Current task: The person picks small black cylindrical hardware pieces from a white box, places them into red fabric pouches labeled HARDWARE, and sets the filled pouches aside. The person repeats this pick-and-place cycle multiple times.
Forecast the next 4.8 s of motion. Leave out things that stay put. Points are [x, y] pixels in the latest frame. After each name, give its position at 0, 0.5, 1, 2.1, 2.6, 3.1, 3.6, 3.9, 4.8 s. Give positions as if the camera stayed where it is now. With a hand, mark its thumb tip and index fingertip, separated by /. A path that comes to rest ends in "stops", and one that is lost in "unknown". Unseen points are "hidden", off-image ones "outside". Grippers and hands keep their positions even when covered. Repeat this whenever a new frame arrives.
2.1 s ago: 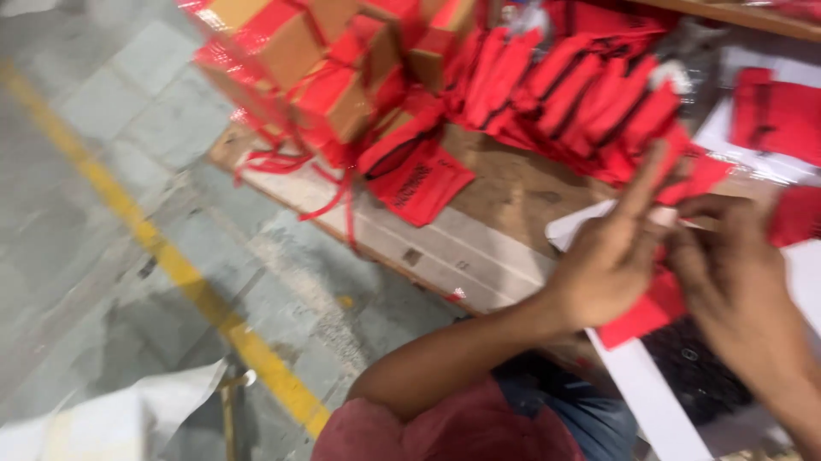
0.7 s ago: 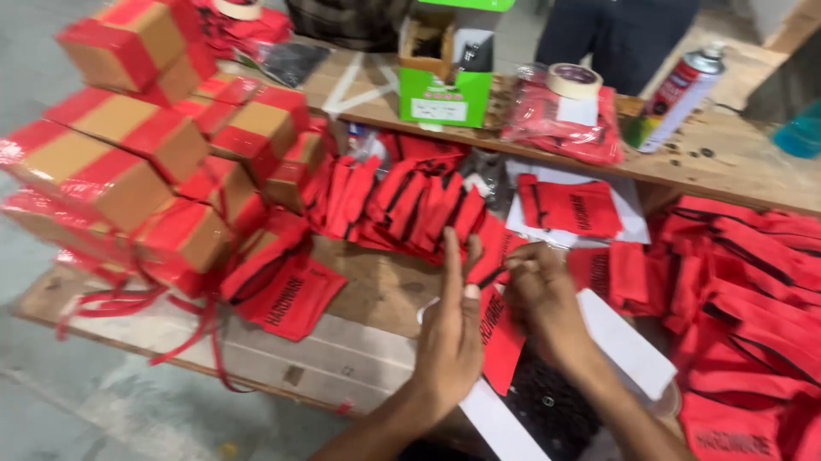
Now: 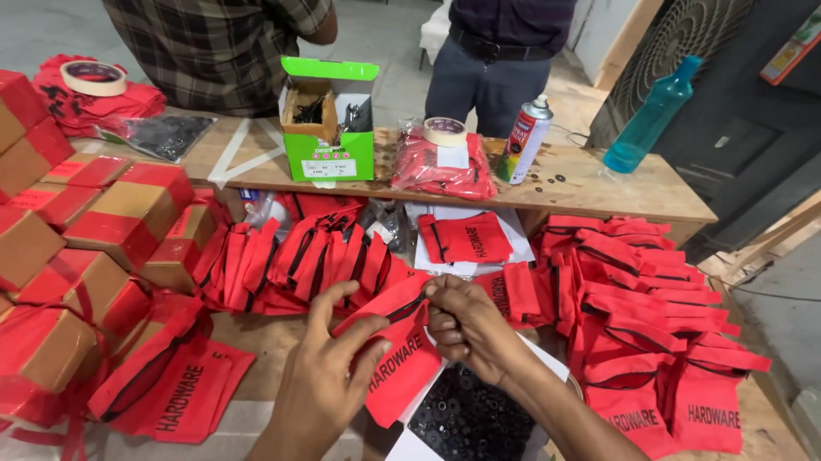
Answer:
red HARDWARE fabric pouch: [399, 348] [385, 330] [360, 337] [358, 433] [366, 424] [350, 371] [238, 373] [209, 367] [198, 373]
left hand: [384, 345]/[380, 316] [362, 330]/[354, 325] [322, 352]/[332, 321] [352, 380]/[352, 369] [343, 377]/[346, 363] [271, 391]/[266, 373] [137, 446]/[73, 448] outside/[158, 455] outside
right hand: [432, 289]/[435, 297] [414, 290]/[422, 296] [404, 308]/[404, 323] [379, 388]/[364, 389] [370, 404]/[345, 385] [353, 384]/[332, 375] [229, 372]/[193, 375] [198, 359]/[163, 362] [185, 361]/[125, 358]

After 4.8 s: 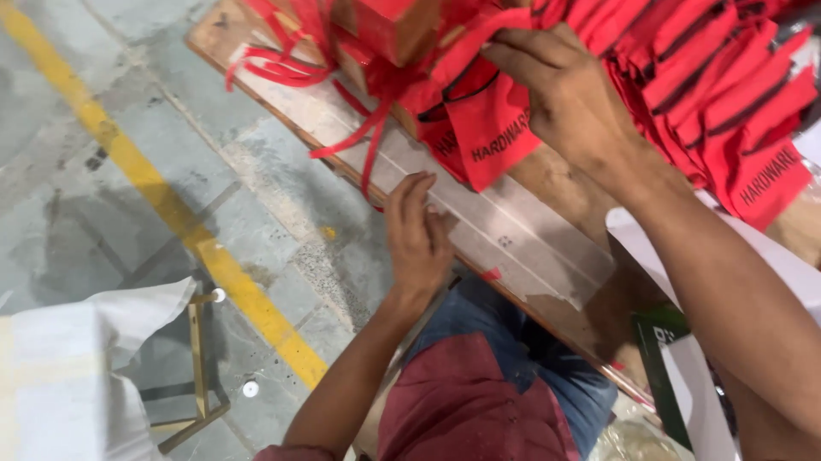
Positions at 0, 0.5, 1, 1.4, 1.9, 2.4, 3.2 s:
red HARDWARE fabric pouch: [490, 113] [517, 127] stops
red HARDWARE fabric pouch: outside outside outside outside [768, 185] [732, 204] [716, 232]
left hand: [430, 212]/[434, 177] [552, 180]/[553, 133] [570, 187]/[582, 159] [561, 193]/[573, 175] [742, 263]/[738, 213] [662, 265]/[682, 216] [679, 261]/[689, 249]
right hand: [539, 97]/[498, 53] outside outside outside [774, 270]/[801, 241] [691, 272]/[698, 240] [709, 255]/[713, 240]

